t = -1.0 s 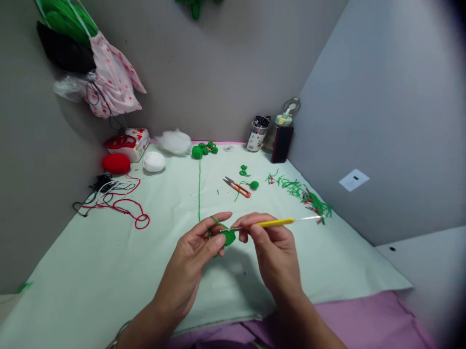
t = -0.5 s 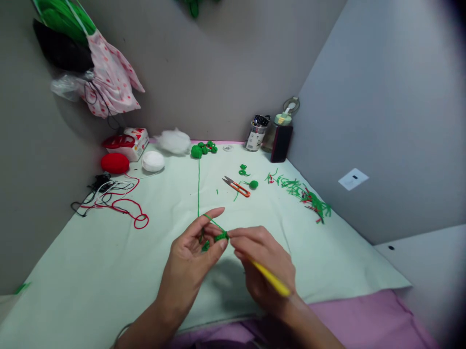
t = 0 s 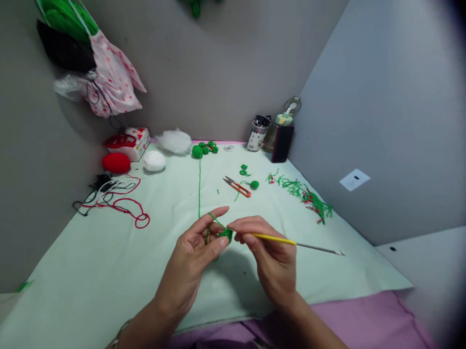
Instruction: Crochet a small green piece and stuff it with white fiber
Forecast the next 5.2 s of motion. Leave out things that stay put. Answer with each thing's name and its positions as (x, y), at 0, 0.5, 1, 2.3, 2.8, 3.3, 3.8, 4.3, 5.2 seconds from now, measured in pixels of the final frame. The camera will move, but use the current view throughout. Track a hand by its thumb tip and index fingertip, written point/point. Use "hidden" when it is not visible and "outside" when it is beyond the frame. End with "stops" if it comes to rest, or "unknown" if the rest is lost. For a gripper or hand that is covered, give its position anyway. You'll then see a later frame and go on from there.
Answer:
yellow-handled crochet hook: (277, 239) (274, 231) (283, 226) (275, 224) (280, 252) (286, 250) (256, 301) (279, 243) (280, 216)
small green crochet piece: (226, 235) (227, 236) (224, 237) (230, 239) (220, 238) (221, 236) (228, 241) (225, 237) (243, 238)
loose coil of green yarn: (208, 235) (210, 234) (204, 236) (209, 233) (205, 243) (202, 244) (191, 234) (188, 230) (185, 240)
left hand: (232, 234)/(226, 209) (231, 231)/(228, 211) (227, 234)/(226, 214) (230, 234)/(230, 214) (225, 238)/(223, 218) (220, 238)/(219, 216) (229, 240)/(222, 210) (232, 235)/(224, 208) (207, 344)/(206, 318)
right hand: (242, 232)/(233, 232) (248, 227)/(239, 229) (254, 228)/(242, 229) (246, 224)/(237, 227) (247, 244)/(232, 244) (249, 244)/(236, 242) (236, 250)/(222, 249) (239, 236)/(228, 234) (263, 215)/(253, 219)

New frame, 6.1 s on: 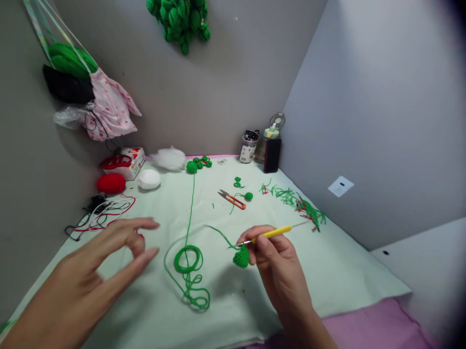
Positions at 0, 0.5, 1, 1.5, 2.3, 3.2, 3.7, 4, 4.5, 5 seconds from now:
yellow-handled crochet hook: (277, 232) (269, 234) (271, 240) (273, 245) (246, 313) (266, 238) (268, 234) (240, 309) (269, 260) (262, 250)
small green crochet piece: (242, 257) (233, 257) (227, 251) (225, 254) (218, 254) stops
loose coil of green yarn: (189, 261) (182, 263) (184, 259) (178, 260) (179, 257) stops
right hand: (257, 233)/(247, 239) (250, 234)/(240, 239) (244, 237)/(235, 237) (247, 240)/(238, 241) (230, 265)/(211, 263) (244, 239)/(234, 243) (248, 237)/(238, 244) (227, 268)/(210, 263) (239, 252)/(228, 251) (233, 247)/(224, 248)

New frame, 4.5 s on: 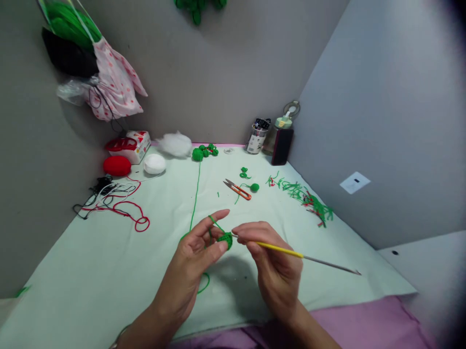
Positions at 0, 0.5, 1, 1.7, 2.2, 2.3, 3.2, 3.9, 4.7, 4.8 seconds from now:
yellow-handled crochet hook: (282, 250) (275, 240) (273, 232) (275, 266) (277, 242) (280, 249) (280, 224) (265, 295) (271, 289) (258, 303)
loose coil of green yarn: (186, 239) (186, 240) (187, 240) (199, 246) (191, 240) (190, 237) (206, 247) (202, 247) (203, 249) (188, 239)
left hand: (229, 237)/(226, 212) (232, 238)/(229, 215) (233, 238)/(230, 217) (229, 241)/(225, 220) (236, 241)/(234, 216) (235, 236)/(231, 214) (230, 241)/(228, 216) (232, 241)/(226, 215) (234, 242)/(217, 203) (232, 242)/(223, 209)
right hand: (248, 240)/(238, 238) (243, 235)/(234, 235) (247, 232)/(240, 234) (242, 250)/(228, 245) (247, 236)/(237, 237) (243, 241)/(231, 238) (258, 226)/(247, 231) (237, 253)/(222, 250) (240, 256)/(227, 250) (238, 260)/(223, 256)

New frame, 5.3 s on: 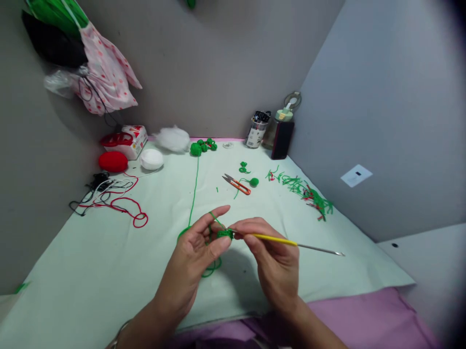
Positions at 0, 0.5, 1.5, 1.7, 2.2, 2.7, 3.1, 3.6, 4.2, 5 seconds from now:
yellow-handled crochet hook: (277, 240) (270, 229) (285, 228) (275, 240) (269, 228) (279, 229) (287, 250) (254, 277) (278, 230) (274, 222)
small green crochet piece: (226, 235) (228, 237) (222, 234) (226, 235) (228, 237) (221, 236) (220, 234) (222, 236) (224, 238) (222, 248)
loose coil of green yarn: (185, 234) (186, 235) (189, 227) (185, 234) (186, 235) (199, 241) (207, 257) (186, 236) stops
left hand: (234, 236)/(228, 208) (231, 232)/(229, 209) (224, 229)/(221, 205) (233, 232)/(226, 207) (232, 234)/(229, 211) (224, 233)/(224, 213) (224, 230)/(224, 210) (230, 231)/(228, 208) (228, 230)/(227, 205) (222, 239)/(234, 219)
right hand: (240, 234)/(232, 234) (245, 227)/(236, 229) (255, 229)/(244, 230) (239, 235)/(228, 233) (245, 228)/(235, 229) (251, 230)/(237, 230) (249, 238)/(237, 232) (236, 245)/(223, 236) (250, 229)/(243, 227) (259, 224)/(249, 227)

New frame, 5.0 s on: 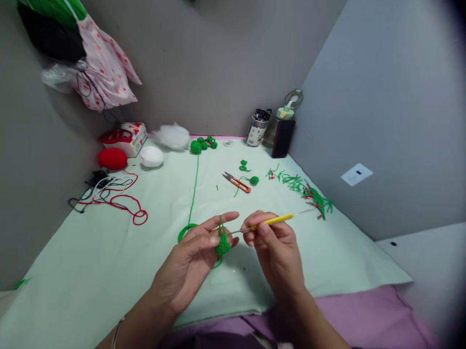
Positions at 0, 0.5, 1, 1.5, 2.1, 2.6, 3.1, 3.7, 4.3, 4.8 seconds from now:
yellow-handled crochet hook: (275, 220) (274, 225) (270, 219) (278, 219) (267, 232) (278, 234) (273, 235) (278, 215) (291, 240) (279, 216)
small green crochet piece: (223, 245) (233, 246) (223, 245) (224, 244) (232, 244) (233, 245) (232, 241) stops
loose coil of green yarn: (187, 233) (187, 233) (187, 232) (185, 231) (189, 233) (188, 234) (187, 233) (204, 243) stops
left hand: (223, 236)/(235, 217) (234, 239)/(238, 211) (226, 234)/(234, 212) (226, 240)/(231, 213) (236, 244)/(235, 217) (241, 240)/(239, 220) (238, 240)/(226, 203) (229, 232)/(223, 206) (231, 234)/(225, 210) (228, 233)/(228, 212)
right hand: (260, 222)/(250, 225) (256, 227)/(248, 230) (258, 219)/(251, 225) (264, 220)/(255, 225) (239, 239)/(235, 234) (244, 228)/(241, 227) (241, 235)/(235, 235) (260, 219)/(251, 227) (256, 236)/(245, 238) (261, 219)/(251, 226)

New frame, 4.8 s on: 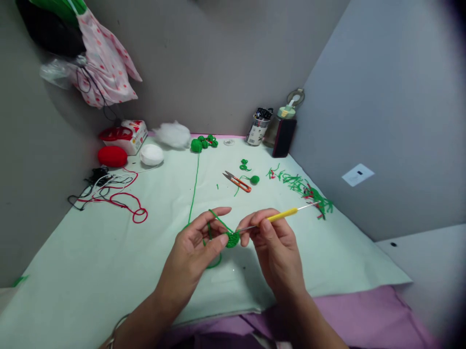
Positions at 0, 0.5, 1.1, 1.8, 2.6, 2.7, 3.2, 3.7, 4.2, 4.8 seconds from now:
yellow-handled crochet hook: (280, 215) (290, 256) (297, 236) (281, 229) (292, 256) (281, 283) (286, 235) (291, 227) (273, 225) (283, 222)
small green crochet piece: (232, 238) (226, 236) (223, 234) (232, 240) (227, 236) (227, 235) (232, 241) (222, 232) (231, 240) (224, 238)
loose coil of green yarn: (206, 242) (201, 241) (211, 256) (214, 259) (203, 244) (202, 248) (190, 227) (213, 258) (214, 260) (204, 243)
left hand: (229, 232)/(229, 211) (226, 231)/(227, 215) (224, 225)/(222, 205) (236, 235)/(224, 202) (230, 232)/(219, 202) (234, 235)/(219, 202) (234, 231)/(233, 211) (226, 227)/(229, 211) (234, 235)/(225, 199) (228, 234)/(223, 207)
right hand: (263, 218)/(253, 226) (251, 245)/(238, 246) (265, 232)/(255, 233) (252, 230)/(242, 232) (251, 244)/(236, 242) (240, 247)/(226, 243) (253, 232)/(242, 234) (261, 226)/(251, 226) (248, 226)/(236, 228) (259, 224)/(247, 231)

